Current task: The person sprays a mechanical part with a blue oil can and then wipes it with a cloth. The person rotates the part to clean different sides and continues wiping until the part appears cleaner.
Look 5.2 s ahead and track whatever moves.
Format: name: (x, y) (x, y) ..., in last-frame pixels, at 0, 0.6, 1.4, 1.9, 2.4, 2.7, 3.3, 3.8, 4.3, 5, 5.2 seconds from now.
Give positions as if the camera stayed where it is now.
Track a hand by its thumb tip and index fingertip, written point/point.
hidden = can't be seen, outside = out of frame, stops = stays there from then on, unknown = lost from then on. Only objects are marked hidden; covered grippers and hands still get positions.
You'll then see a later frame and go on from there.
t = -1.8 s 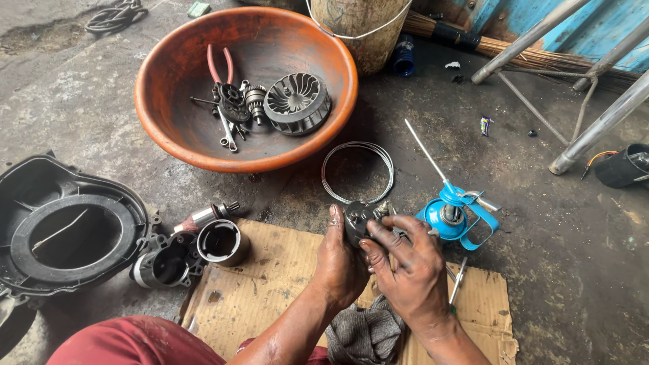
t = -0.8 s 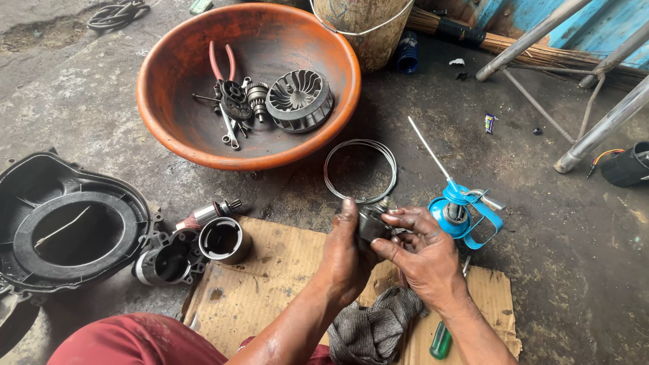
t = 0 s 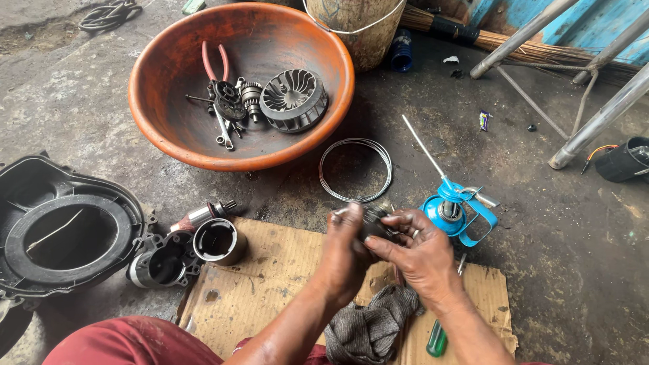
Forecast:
black round motor end cap: (371, 227) (372, 229) (378, 229) (371, 230) (364, 232) (356, 234) (331, 219) (332, 222) (364, 249) (353, 238) (355, 245)
grey knitted cloth: (369, 326) (369, 326) (369, 326) (369, 326) (369, 326) (369, 326) (369, 326) (386, 269) (381, 273) (359, 249) (362, 244)
left hand: (350, 208)/(357, 216) (341, 203)/(372, 224) (345, 202)/(371, 233) (342, 190)/(380, 204) (325, 191)/(363, 207) (316, 191)/(356, 207) (282, 176)/(326, 189) (275, 180)/(333, 191) (340, 189)/(367, 212) (317, 187)/(345, 214) (323, 193)/(358, 214)
right hand: (374, 241)/(388, 225) (376, 243)/(390, 234) (377, 243)/(403, 235) (383, 235)/(379, 214) (353, 267)/(386, 233) (347, 272)/(364, 224) (331, 301)/(358, 296) (424, 226)/(422, 224) (389, 237)/(389, 229) (368, 252)/(368, 213) (374, 233)/(371, 215)

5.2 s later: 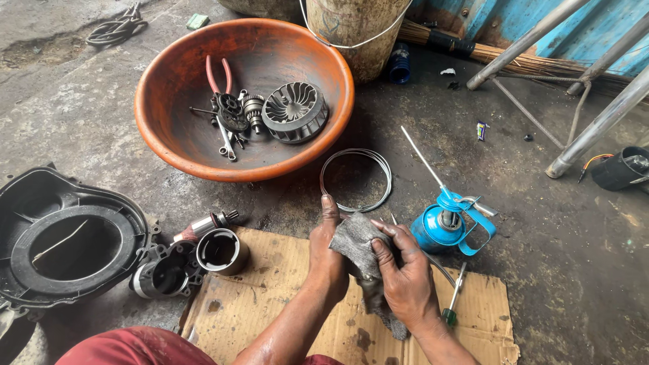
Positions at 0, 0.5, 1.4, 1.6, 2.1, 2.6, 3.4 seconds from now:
black round motor end cap: (355, 253) (428, 204) (405, 208) (398, 208) (376, 234) (365, 246) (418, 218)
grey knitted cloth: (363, 253) (413, 252) (377, 243) (385, 242) (374, 248) (368, 247) (420, 270)
left hand: (323, 201)/(357, 223) (377, 246)/(386, 231) (331, 212)/(358, 215) (367, 218)/(386, 219) (363, 219)/(366, 213) (359, 212)/(360, 210) (336, 349)/(330, 344)
right hand: (374, 241)/(370, 223) (446, 226)/(413, 219) (436, 226)/(428, 196) (422, 222)/(422, 194) (392, 241)/(397, 213) (379, 253)/(382, 217) (441, 214)/(434, 205)

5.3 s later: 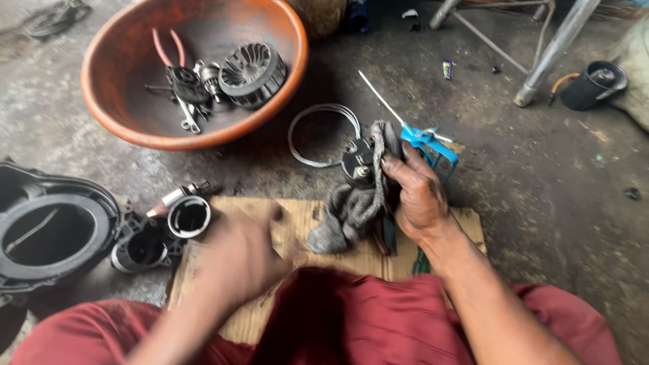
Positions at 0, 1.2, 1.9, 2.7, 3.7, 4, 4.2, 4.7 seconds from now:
black round motor end cap: (358, 160) (320, 198) (331, 200) (354, 207) (332, 210) (341, 215) (347, 219) (339, 223)
grey knitted cloth: (360, 201) (334, 197) (336, 186) (364, 166) (324, 187) (258, 179) (333, 191) (331, 196)
left hand: (289, 254)/(270, 229) (297, 176)/(329, 170) (318, 178)/(339, 161) (313, 162)/(352, 183) (327, 180)/(330, 187) (299, 177)/(324, 180) (345, 202)/(350, 192) (323, 178)/(345, 190)
right hand: (387, 158)/(379, 134) (335, 192)/(331, 180) (357, 176)/(349, 181) (385, 174)/(383, 153) (356, 181)/(335, 179) (315, 202)/(307, 168) (352, 174)/(329, 169) (356, 180)/(347, 188)

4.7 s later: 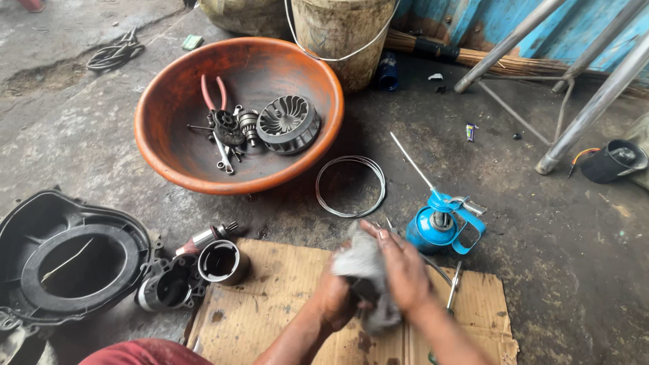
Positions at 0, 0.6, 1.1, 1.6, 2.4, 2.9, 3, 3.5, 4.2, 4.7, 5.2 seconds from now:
black round motor end cap: (361, 286) (345, 263) (329, 254) (332, 256) (348, 272) (337, 247) (334, 241) (330, 250) (336, 250) (356, 270) (357, 265)
grey knitted cloth: (367, 272) (371, 280) (349, 292) (349, 292) (349, 292) (349, 292) (349, 292) (399, 256) (380, 257) (372, 259) (372, 260)
small reddish-brown sandpaper strip: (413, 267) (413, 267) (413, 267) (401, 257) (372, 226) hidden hidden hidden hidden hidden hidden
left hand: (348, 240)/(369, 254) (325, 230)/(352, 247) (302, 226)/(328, 237) (303, 226)/(331, 237) (320, 236)/(348, 247) (324, 227)/(330, 222) (335, 232)/(330, 222) (303, 225)/(334, 238) (307, 222)/(336, 237) (342, 234)/(376, 253) (334, 230)/(360, 255)
right hand: (379, 242)/(368, 248) (375, 252)/(370, 239) (390, 262)/(405, 257) (406, 264)/(420, 268) (390, 212)/(381, 209) (294, 219)/(317, 178) (351, 245)/(383, 205) (431, 226)/(416, 227) (399, 245)/(395, 228) (372, 248)/(369, 241) (377, 256)/(376, 242)

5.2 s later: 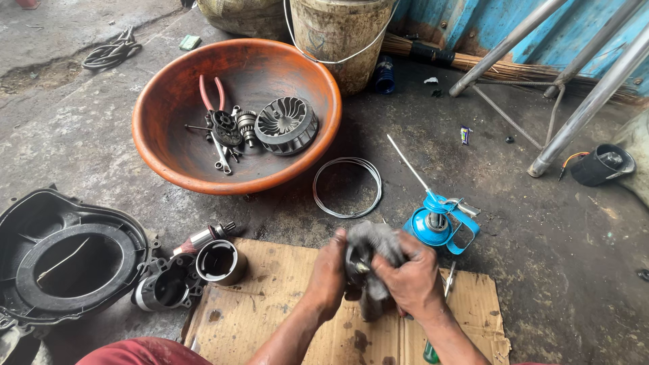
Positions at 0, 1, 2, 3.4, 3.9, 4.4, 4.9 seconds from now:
black round motor end cap: (358, 264) (374, 262) hidden (365, 255) (355, 261) (363, 263) (371, 265)
grey knitted cloth: (374, 259) (406, 240) (352, 251) (385, 255) (374, 242) (378, 237) (393, 249)
left hand: (336, 229)/(362, 254) (388, 271)/(385, 255) (350, 248)/(356, 246) (373, 270)/(373, 238) (373, 262)/(369, 241) (366, 286)/(364, 216) (373, 287)/(375, 234)
right hand: (378, 255)/(378, 241) (405, 227)/(406, 221) (348, 270)/(353, 257) (391, 235)/(379, 242) (380, 247)/(385, 251) (376, 243)/(380, 247) (391, 243)/(385, 233)

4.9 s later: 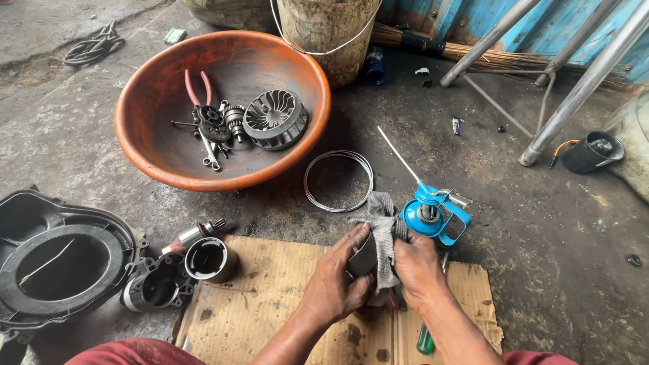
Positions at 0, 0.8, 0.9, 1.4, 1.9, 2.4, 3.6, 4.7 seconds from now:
black round motor end cap: (363, 255) hidden hidden hidden (352, 244) (349, 257) (359, 257) (318, 224)
grey knitted cloth: (383, 238) (360, 226) (340, 238) (343, 238) (361, 294) (366, 245) (380, 235) (356, 269)
left hand: (365, 277)/(366, 225) (353, 260)/(359, 237) (363, 266)/(360, 233) (362, 258)/(357, 228) (371, 261)/(359, 219) (372, 270)/(371, 225) (382, 275)/(370, 219) (332, 226)/(319, 197)
right hand: (382, 233)/(376, 223) (357, 250)/(368, 242) (344, 265)/(349, 243) (344, 260)/(365, 231) (390, 231)/(369, 233) (390, 228)/(360, 232) (389, 230)/(377, 234) (365, 256)/(366, 248)

